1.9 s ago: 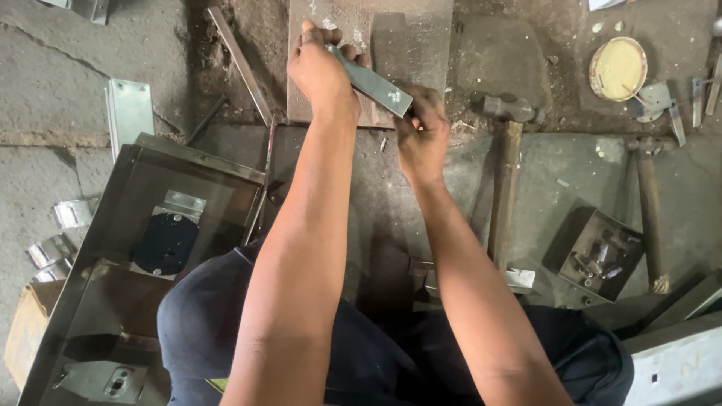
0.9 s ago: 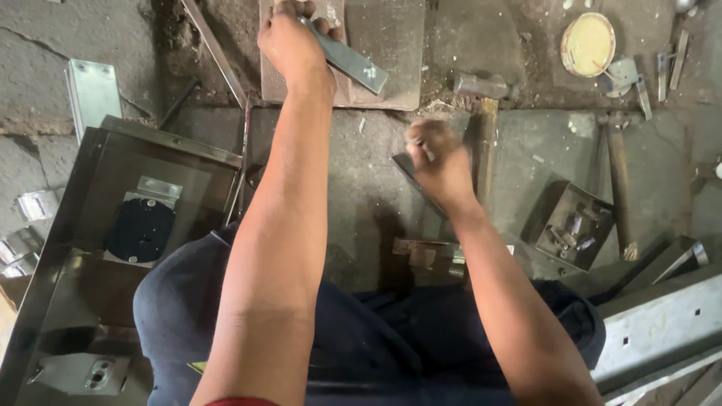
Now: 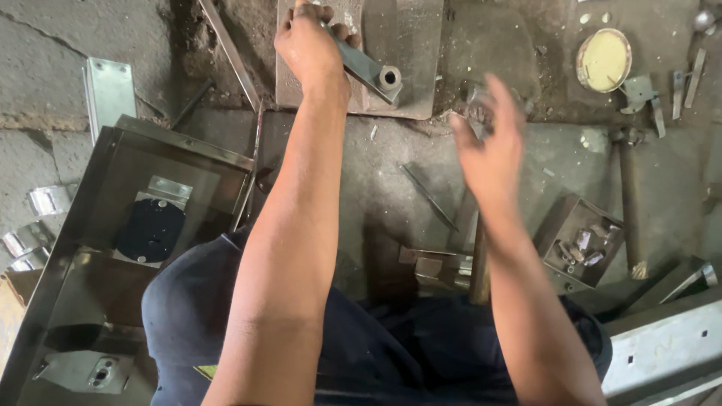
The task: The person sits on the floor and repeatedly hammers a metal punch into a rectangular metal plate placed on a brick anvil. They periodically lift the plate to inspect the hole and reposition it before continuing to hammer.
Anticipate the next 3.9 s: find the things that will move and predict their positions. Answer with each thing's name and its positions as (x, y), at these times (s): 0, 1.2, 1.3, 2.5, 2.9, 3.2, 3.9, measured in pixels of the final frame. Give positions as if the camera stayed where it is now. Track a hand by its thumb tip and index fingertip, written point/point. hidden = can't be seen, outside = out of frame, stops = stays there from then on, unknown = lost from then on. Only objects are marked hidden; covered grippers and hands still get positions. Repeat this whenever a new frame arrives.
rectangular angled metal plate: (361, 68) (359, 73) (363, 76) (372, 77) (370, 77) (375, 77) (357, 73)
wooden-handled ball-peen hammer: (483, 226) (471, 218) (466, 217) (483, 185) (454, 184) (458, 195) (453, 218)
left hand: (303, 6)/(318, 15) (302, 8)/(318, 18) (303, 8)/(320, 18) (312, 8)/(326, 18) (316, 7)/(329, 15) (321, 6)/(336, 12) (313, 8)/(324, 15)
right hand: (451, 128)/(490, 84) (452, 206)/(479, 151) (450, 201)/(475, 153) (469, 213)/(492, 164) (443, 212)/(455, 162) (447, 216)/(470, 166) (444, 199)/(470, 167)

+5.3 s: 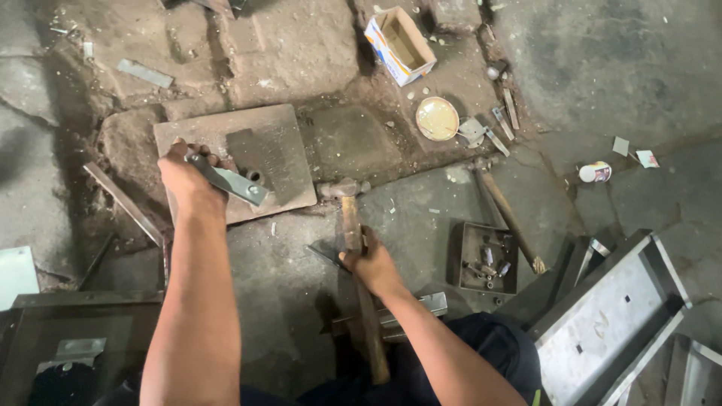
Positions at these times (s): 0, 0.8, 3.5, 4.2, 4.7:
rectangular angled metal plate: (229, 180) (242, 182) (249, 190) (286, 274) (348, 297)
wooden-handled ball-peen hammer: (358, 271) (279, 254) (335, 272) (366, 334) (366, 334)
left hand: (177, 141)/(190, 146) (172, 163)/(184, 161) (199, 122)/(249, 136) (295, 197)/(303, 176) (333, 268)/(383, 206)
right hand: (343, 253)/(359, 225) (329, 266)/(311, 217) (343, 250)/(341, 223) (331, 248)/(315, 224) (385, 267)/(359, 249)

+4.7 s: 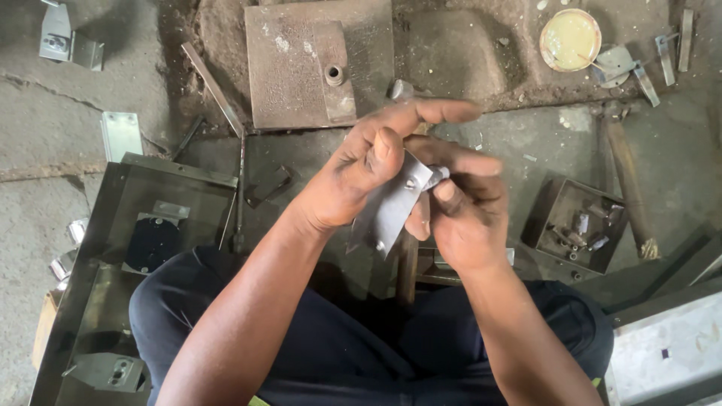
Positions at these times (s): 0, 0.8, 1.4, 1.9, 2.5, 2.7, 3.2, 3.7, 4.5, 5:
rectangular angled metal plate: (397, 203) (436, 157) (311, 116) (317, 116) (325, 118) (325, 120) (325, 104) (323, 113) (321, 100) (327, 109)
wooden-handled ball-peen hammer: (408, 242) (408, 242) (405, 203) (408, 182) (378, 180) (376, 181) (355, 171) (354, 180) (359, 161) (392, 161)
left hand: (379, 145)/(464, 108) (450, 152)/(441, 161) (315, 115)/(317, 119) (327, 114)/(318, 122) (330, 114)/(321, 125) (331, 117)/(320, 128) (330, 119)/(324, 129) (326, 116)/(320, 127) (329, 112)/(324, 123) (330, 102)/(327, 118)
right hand: (448, 187)/(425, 164) (483, 142)/(470, 136) (406, 178)/(433, 184) (428, 178)/(438, 141) (410, 197)/(420, 145) (415, 196)/(435, 132) (409, 183)/(415, 123) (414, 186)/(425, 122) (420, 182)/(431, 122) (446, 172)/(481, 102)

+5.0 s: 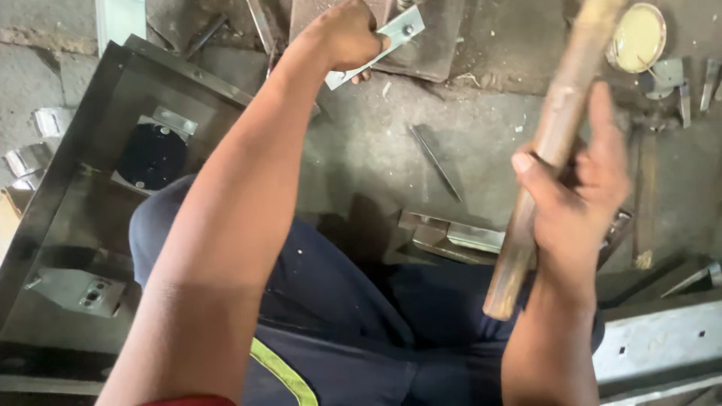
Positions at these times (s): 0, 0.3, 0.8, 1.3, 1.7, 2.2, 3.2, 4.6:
rectangular angled metal plate: (378, 46) (394, 39) outside (410, 27) (414, 27) (397, 28) (399, 43) (370, 59)
wooden-handled ball-peen hammer: (553, 141) (515, 169) (492, 174) (455, 176) stops
left hand: (385, 40)/(372, 58) (379, 42)/(374, 46) (374, 31)/outside (370, 68)/(387, 3) (372, 58)/(377, 35) (385, 70)/(356, 25) (388, 70)/(373, 47) outside
right hand: (518, 158)/(588, 91) (489, 153)/(524, 103) (475, 153)/(490, 125) (470, 145)/(482, 137) (469, 141)/(484, 133) (423, 72)/(446, 42) (420, 130)/(428, 126) (414, 96)/(417, 90)

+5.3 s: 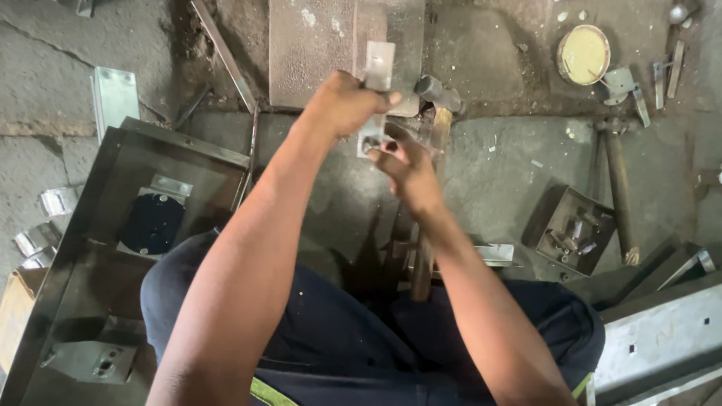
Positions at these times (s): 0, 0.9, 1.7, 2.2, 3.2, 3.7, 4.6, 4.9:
rectangular angled metal plate: (375, 99) (425, 101) (395, 118) (391, 119) (395, 118) (390, 127) (402, 122) (405, 116)
wooden-handled ball-peen hammer: (429, 197) (429, 197) (429, 197) (429, 197) (432, 183) (570, 176) (476, 239) (474, 243)
thin metal punch: hidden (372, 116) (368, 46) (385, 23) (410, 40) (406, 52) (378, 185) (372, 214)
left hand: (396, 98)/(376, 110) (367, 141)/(350, 139) (361, 70)/(353, 61) (385, 41)/(379, 30) (404, 66)/(397, 42) (399, 75)/(397, 52) (366, 179)/(365, 169) (414, 144)/(382, 136)
right hand: (373, 152)/(378, 130) (426, 136)/(415, 139) (400, 139)/(397, 155) (396, 139)/(392, 156) (432, 159)/(435, 155) (500, 176)/(560, 99) (461, 207)/(477, 170) (455, 205)/(464, 182)

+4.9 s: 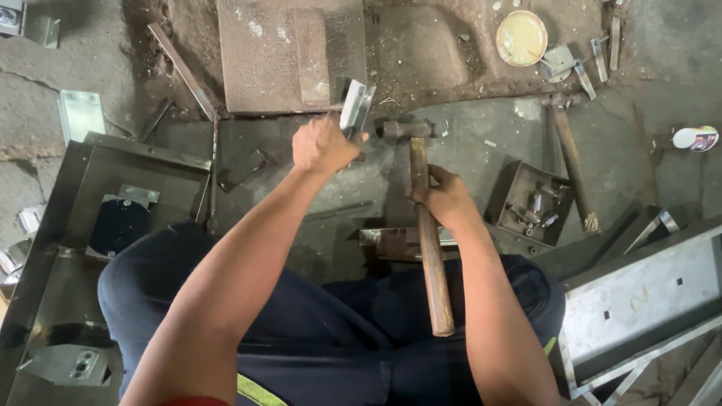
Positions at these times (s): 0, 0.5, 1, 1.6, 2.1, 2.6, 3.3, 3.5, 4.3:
rectangular angled metal plate: (354, 113) (300, 101) (299, 95) (302, 91) (306, 89) (300, 98) (311, 103) (310, 97) (310, 108)
wooden-handled ball-peen hammer: (428, 223) (434, 207) (409, 164) (401, 157) (400, 134) (376, 142) (372, 132) (371, 139) (364, 151)
left hand: (365, 138)/(336, 134) (299, 104)/(289, 97) (305, 98)/(295, 90) (309, 93)/(301, 84) (309, 96)/(298, 92) (310, 98)/(297, 92) (316, 99)/(299, 107) stops
right hand: (413, 192)/(422, 170) (415, 175)/(426, 130) (376, 140)/(372, 77) (374, 136)/(372, 79) (375, 134)/(377, 78) (369, 157)/(355, 112) (357, 144)/(361, 110) (357, 145)/(357, 108) (352, 148)/(345, 113)

